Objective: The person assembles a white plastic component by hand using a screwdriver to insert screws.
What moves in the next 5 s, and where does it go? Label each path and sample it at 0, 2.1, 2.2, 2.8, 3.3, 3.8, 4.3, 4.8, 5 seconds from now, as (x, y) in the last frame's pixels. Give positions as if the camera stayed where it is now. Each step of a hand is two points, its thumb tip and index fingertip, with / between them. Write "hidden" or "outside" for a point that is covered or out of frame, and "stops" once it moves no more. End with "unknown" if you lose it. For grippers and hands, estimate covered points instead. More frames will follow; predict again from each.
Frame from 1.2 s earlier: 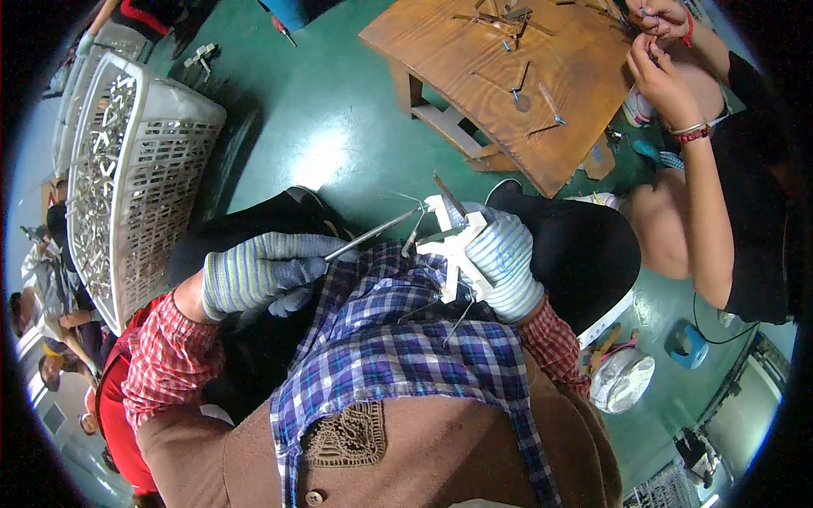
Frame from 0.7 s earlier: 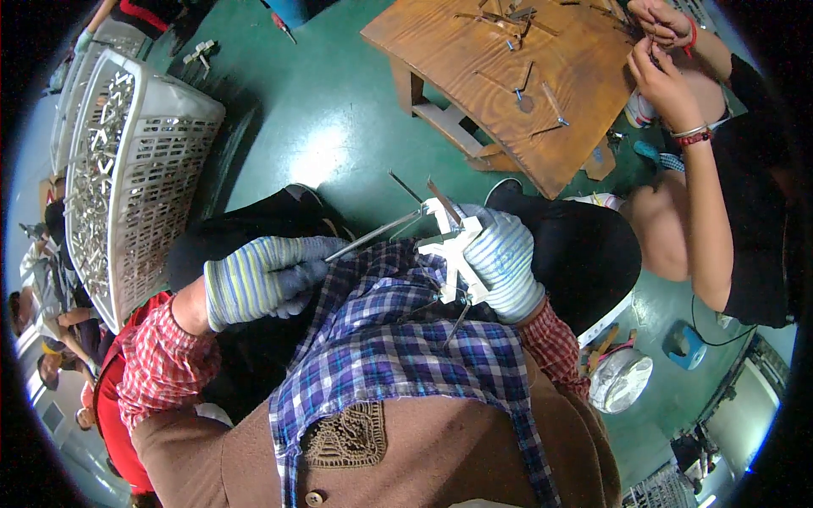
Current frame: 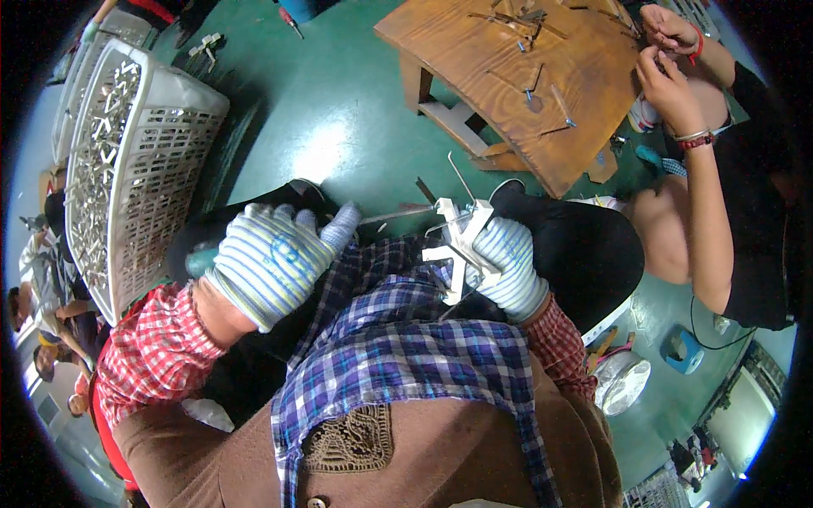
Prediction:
green-handled screwdriver: (318, 231) (472, 86) (493, 78) (416, 181) (384, 208) (349, 199) (379, 221) stops
white five-armed plastic component: (460, 246) (488, 251) (514, 250) (511, 244) (502, 244) (518, 239) (504, 246) stops
metal strip pair with screw: (528, 93) hidden hidden (481, 185) (449, 189) (415, 194) (448, 235) stops
left hand: (305, 246)/(342, 211) (484, 96)/(495, 78) (507, 91)/(515, 73) (465, 192)/(458, 181) (449, 218)/(452, 204) (406, 194)/(407, 186) (439, 231)/(439, 221) stops
right hand: (454, 253)/(455, 233) (454, 239)/(459, 197) (501, 230)/(486, 195) (484, 222)/(484, 193) (467, 237)/(464, 205) (485, 237)/(482, 203) (472, 229)/(475, 210) (467, 234)/(478, 211) (464, 238)/(479, 211)

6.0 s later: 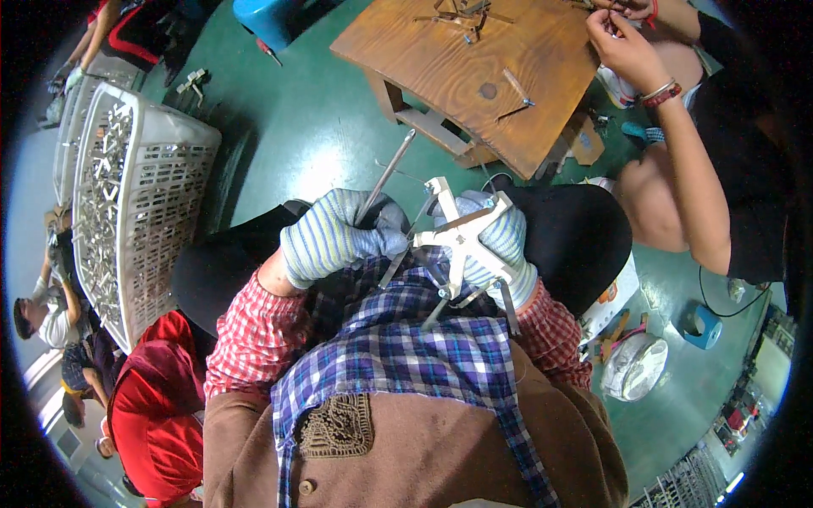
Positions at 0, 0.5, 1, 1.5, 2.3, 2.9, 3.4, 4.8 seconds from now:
green-handled screwdriver: (360, 221) (343, 199) (317, 188) (327, 235) (332, 327) (328, 322) (326, 320) (309, 256)
white five-armed plastic component: (460, 236) (457, 213) (454, 235) (483, 206) (490, 238) (490, 238) (484, 245) (451, 251)
metal strip pair with screw: (408, 246) (400, 238) (387, 222) (444, 161) (445, 213) (446, 207) (439, 212) (411, 222)
left hand: (402, 243)/(393, 237) (391, 230)/(393, 216) (354, 163)/(373, 170) (343, 232)/(351, 213) (331, 346)/(353, 299) (325, 343)/(348, 296) (324, 336)/(350, 294) (313, 264)/(329, 251)
right hand: (433, 235)/(446, 209) (438, 224)/(426, 204) (429, 231)/(419, 217) (454, 215)/(443, 200) (461, 211)/(449, 189) (500, 229)/(468, 185) (453, 242)/(455, 181) (441, 234)/(461, 235)

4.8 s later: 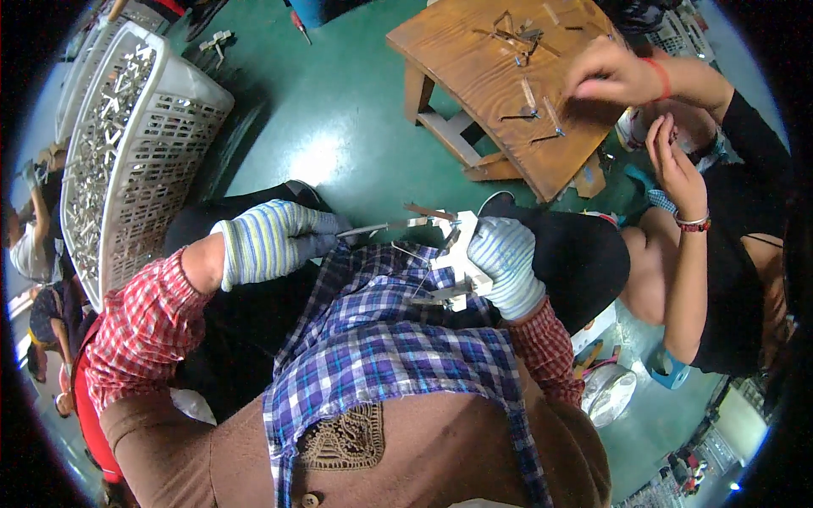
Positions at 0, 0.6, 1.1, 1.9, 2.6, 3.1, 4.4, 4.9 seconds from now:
green-handled screwdriver: (324, 236) (312, 211) (324, 230) (305, 198) (287, 149) (406, 231) (384, 163) (382, 182)
white five-armed plastic component: (459, 257) (454, 249) (449, 254) (456, 241) (450, 213) (471, 177) hidden hidden
left hand: (328, 245)/(345, 235) (312, 216)/(345, 199) (342, 237)/(364, 226) (338, 214)/(377, 198) (328, 149)/(338, 135) (447, 205)/(451, 190) (379, 109)/(409, 116) (394, 134)/(408, 140)
right hand: (452, 239)/(470, 243) (439, 245)/(442, 234) (453, 228)/(465, 234) (440, 248)/(444, 241) (433, 223)/(425, 198) (438, 194)/(441, 169) (540, 303)/(547, 282) (517, 314)/(520, 314)

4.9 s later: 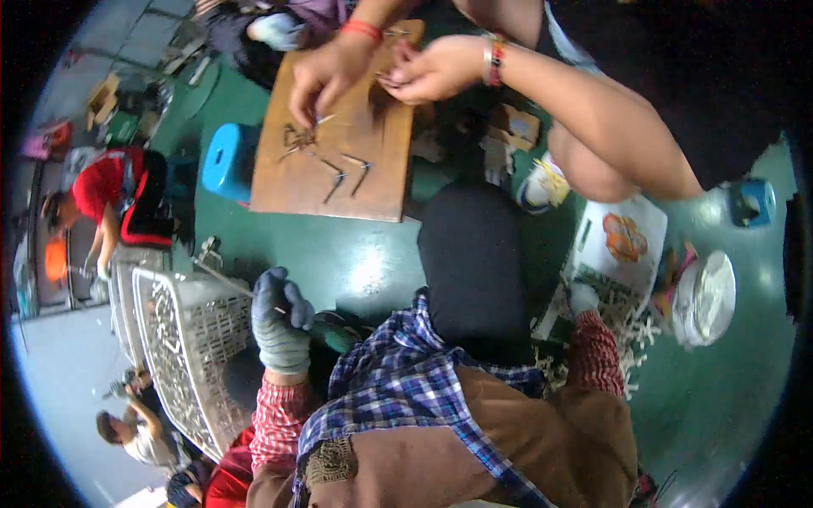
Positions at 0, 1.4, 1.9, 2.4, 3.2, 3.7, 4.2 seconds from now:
green-handled screwdriver: (280, 306) (271, 234) (312, 209) (255, 288) (299, 314) (303, 314) (309, 313)
white five-armed plastic component: hidden (384, 265) (393, 272) (387, 272) (397, 292) (388, 312) (410, 302)
metal strip pair with screw: hidden (311, 189) (297, 235) (283, 289) (330, 308) (328, 312) (335, 312)
left hand: (262, 281)/(279, 273) (293, 227)/(297, 214) (310, 200)/(330, 188) (288, 279)/(289, 276) (333, 310)/(335, 303) (328, 311)/(339, 304) (338, 321)/(342, 310)
right hand: (566, 290)/(571, 287) (361, 276)/(358, 251) (377, 274)/(367, 265) (371, 280)/(357, 258) (374, 290)/(373, 266) (376, 302)/(371, 279) (389, 309)/(378, 276)

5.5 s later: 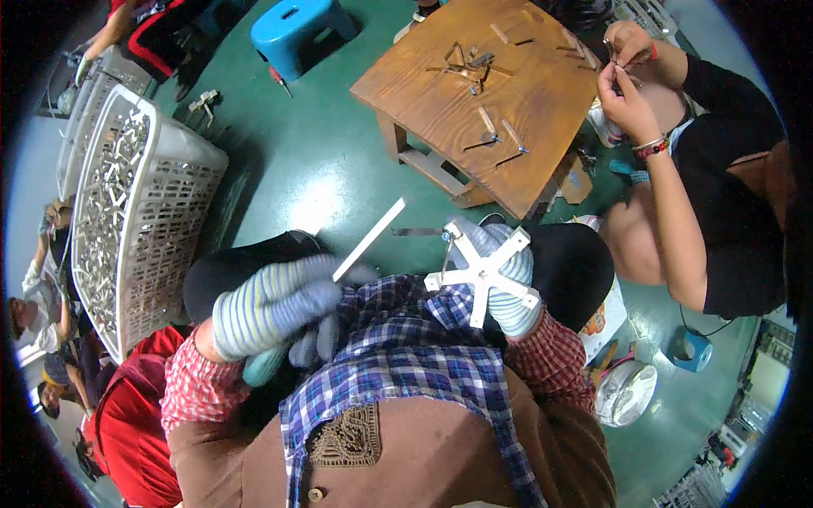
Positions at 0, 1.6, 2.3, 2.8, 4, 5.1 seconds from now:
green-handled screwdriver: (330, 282) (336, 298) (325, 272) (321, 243) (431, 119) (377, 227)
white five-armed plastic component: (485, 273) (463, 293) (469, 285) (469, 265) (525, 251) (484, 278)
metal strip pair with screw: (443, 234) (427, 260) (433, 251) (433, 236) (547, 198) (500, 231)
metal strip pair with screw: (493, 138) (493, 138) (493, 138) (493, 138) hidden (439, 248)
left hand: (335, 284)/(361, 275) (348, 313)/(373, 291) (327, 281)/(364, 252) (331, 250)/(375, 225) (453, 116)/(465, 100) (432, 243)/(430, 239)
right hand: (446, 255)/(449, 218) (462, 273)/(476, 272) (461, 292)/(468, 275) (451, 274)/(450, 260) (504, 236)/(515, 201) (462, 259)/(454, 232)

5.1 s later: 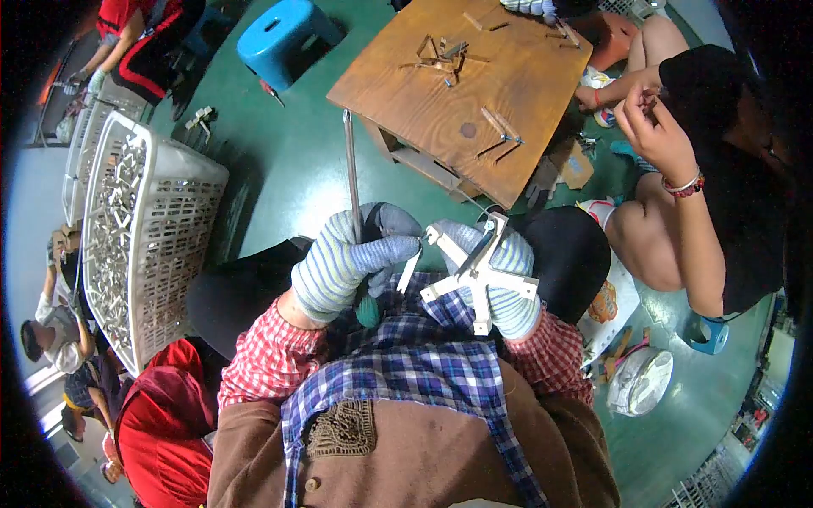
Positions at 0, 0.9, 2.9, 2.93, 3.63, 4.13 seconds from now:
green-handled screwdriver: (358, 232) (369, 240) (346, 338) (346, 338) (335, 325) (336, 305)
white five-armed plastic component: (476, 274) (470, 289) (484, 279) (484, 281) (466, 282) (452, 296)
metal strip pair with screw: (489, 225) (456, 246) (512, 258) (513, 258) (462, 272) (425, 263)
metal strip pair with screw: (419, 249) (416, 267) (441, 251) (441, 251) (420, 253) (414, 272)
left hand: (413, 244)/(412, 240) (410, 266)/(403, 262) (350, 345)/(373, 313) (350, 345)/(374, 313) (335, 332)/(360, 299) (346, 310)/(364, 295)
right hand: (452, 256)/(443, 229) (440, 283)/(469, 265) (443, 278)/(442, 236) (443, 275)/(443, 235) (454, 264)/(438, 229) (438, 289)/(455, 265)

